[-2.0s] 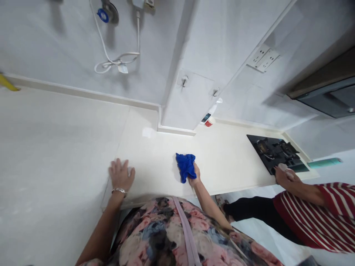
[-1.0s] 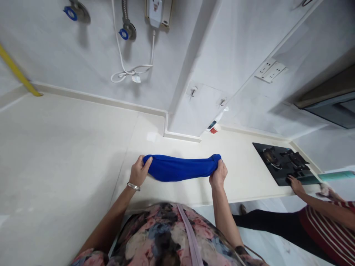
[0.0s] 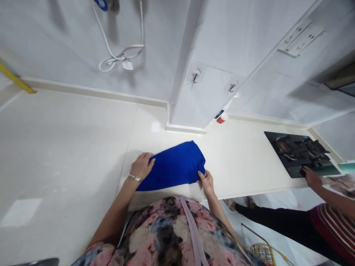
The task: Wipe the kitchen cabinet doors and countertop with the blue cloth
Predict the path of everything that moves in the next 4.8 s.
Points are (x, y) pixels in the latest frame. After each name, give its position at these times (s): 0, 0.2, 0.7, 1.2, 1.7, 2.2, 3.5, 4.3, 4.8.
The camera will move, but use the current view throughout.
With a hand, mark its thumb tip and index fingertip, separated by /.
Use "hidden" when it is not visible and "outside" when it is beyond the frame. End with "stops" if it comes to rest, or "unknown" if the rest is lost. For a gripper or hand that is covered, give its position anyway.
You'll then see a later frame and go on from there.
blue cloth: (173, 166) (173, 166) (165, 161) (164, 161) (170, 168) (176, 170) (169, 160) (170, 159) (174, 180)
left hand: (152, 159)/(153, 155) (166, 157)/(166, 153) (154, 147)/(153, 148) (153, 148)/(154, 148) (150, 154)/(149, 161) (158, 161)/(152, 166) (150, 178)/(154, 174) (148, 176)/(157, 169) (152, 161)/(158, 156)
right hand: (198, 171)/(200, 170) (196, 174)/(198, 170) (194, 157)/(195, 157) (180, 160)/(182, 162) (193, 162)/(193, 162) (206, 164)/(207, 165) (189, 178)/(190, 171) (192, 178)/(187, 170) (212, 167)/(207, 163)

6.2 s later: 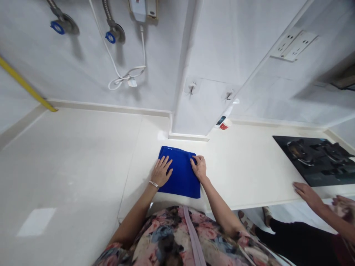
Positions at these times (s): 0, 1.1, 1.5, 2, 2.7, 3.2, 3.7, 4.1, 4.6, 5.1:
left hand: (171, 169)/(172, 160) (171, 169)/(172, 160) (169, 160)/(170, 154) (168, 153)/(169, 148) (167, 154)/(167, 149) (167, 154)/(167, 149) (166, 153)/(167, 150) (166, 153)/(167, 149) (166, 152)/(167, 150) (162, 149)/(162, 146)
right hand: (192, 159)/(192, 157) (195, 157)/(198, 151) (196, 157)/(196, 156) (191, 159)/(191, 158) (193, 158)/(193, 156) (194, 154)/(195, 154) (195, 157)/(196, 157) (200, 151)/(200, 151) (203, 152)/(201, 149) (181, 171)/(180, 160)

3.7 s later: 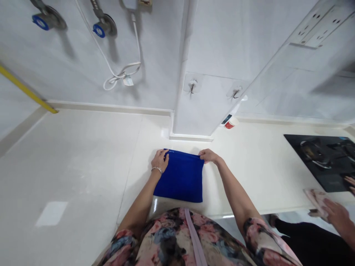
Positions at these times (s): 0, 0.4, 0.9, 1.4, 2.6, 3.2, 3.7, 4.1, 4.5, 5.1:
blue cloth: (180, 176) (180, 175) (179, 175) (178, 173) (194, 188) (230, 172) (184, 191) (230, 193) (186, 158) (171, 191)
left hand: (167, 155)/(168, 151) (167, 155)/(169, 150) (167, 154)/(169, 151) (162, 151)/(163, 147) (131, 155)/(125, 149) (131, 155)/(125, 149) (132, 156)/(126, 149) (89, 173)/(86, 168) (65, 194)/(54, 192) (65, 194)/(53, 191)
right hand: (198, 159)/(198, 158) (203, 152)/(203, 152) (207, 153)/(204, 150) (183, 173)/(182, 162) (184, 193)/(188, 177) (220, 164)/(231, 161) (172, 194)/(177, 175) (218, 184)/(225, 176) (175, 151)/(185, 145) (165, 201)/(161, 186)

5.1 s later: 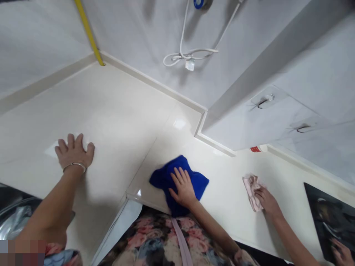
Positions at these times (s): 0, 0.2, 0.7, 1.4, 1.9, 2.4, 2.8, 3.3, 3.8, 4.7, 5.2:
blue cloth: (179, 184) (208, 188) (179, 157) (184, 118) (117, 144) (162, 184) (190, 152) (116, 130) (87, 191) (180, 125) (116, 111)
left hand: (92, 143)/(81, 136) (92, 143)/(81, 136) (91, 144)/(81, 137) (91, 146)/(83, 139) (87, 147)/(83, 138) (91, 148)/(87, 138) (49, 161)/(45, 151) (49, 162)/(45, 152) (40, 161)/(44, 153) (36, 162)/(39, 152) (38, 161)/(37, 153)
right hand: (171, 190)/(171, 174) (201, 183)/(205, 172) (170, 155)/(177, 144) (176, 109)/(187, 109) (101, 152)/(105, 135) (156, 189)/(151, 175) (182, 144)/(191, 138) (100, 132)/(110, 119) (71, 210)/(65, 191) (173, 119)/(181, 116) (101, 114)/(107, 102)

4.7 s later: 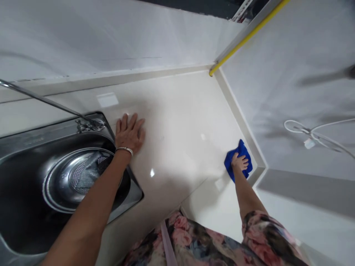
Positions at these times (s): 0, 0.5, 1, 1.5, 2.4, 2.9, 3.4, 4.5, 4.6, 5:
blue cloth: (239, 163) (201, 117) (183, 164) (235, 167) (181, 119) (181, 181) (231, 164) (198, 92) (190, 94) (160, 116)
left hand: (144, 130)/(144, 120) (143, 129)/(142, 119) (143, 128)/(141, 118) (142, 128)/(139, 118) (143, 126)/(139, 117) (143, 125)/(140, 115) (145, 126)/(140, 117) (138, 130)/(138, 120) (138, 130)/(138, 120) (136, 128)/(134, 117)
right hand: (237, 154)/(244, 155) (191, 113)/(199, 106) (170, 170)/(172, 153) (231, 159)/(237, 156) (169, 117)/(177, 106) (170, 187)/(173, 169) (226, 155)/(233, 152) (187, 84)/(195, 80) (178, 86)/(186, 79) (144, 118)/(145, 103)

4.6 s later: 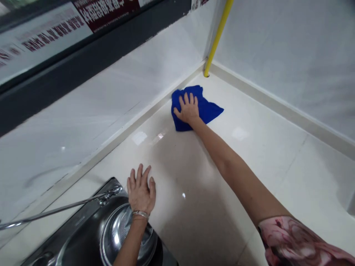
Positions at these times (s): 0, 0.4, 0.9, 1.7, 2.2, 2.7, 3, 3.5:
blue cloth: (192, 109) (168, 152) (191, 201) (172, 212) (136, 172) (133, 164) (152, 147) (133, 165)
left hand: (151, 179)/(149, 167) (148, 178)/(144, 165) (148, 178)/(148, 167) (68, 246)/(85, 220) (75, 196)/(83, 193) (79, 193)/(84, 193) stops
right hand: (175, 108)/(181, 96) (152, 163)/(148, 148) (171, 216)/(166, 195) (157, 220)/(146, 207) (126, 180)/(117, 172) (119, 170)/(111, 164) (138, 149)/(133, 142) (120, 171)/(113, 161)

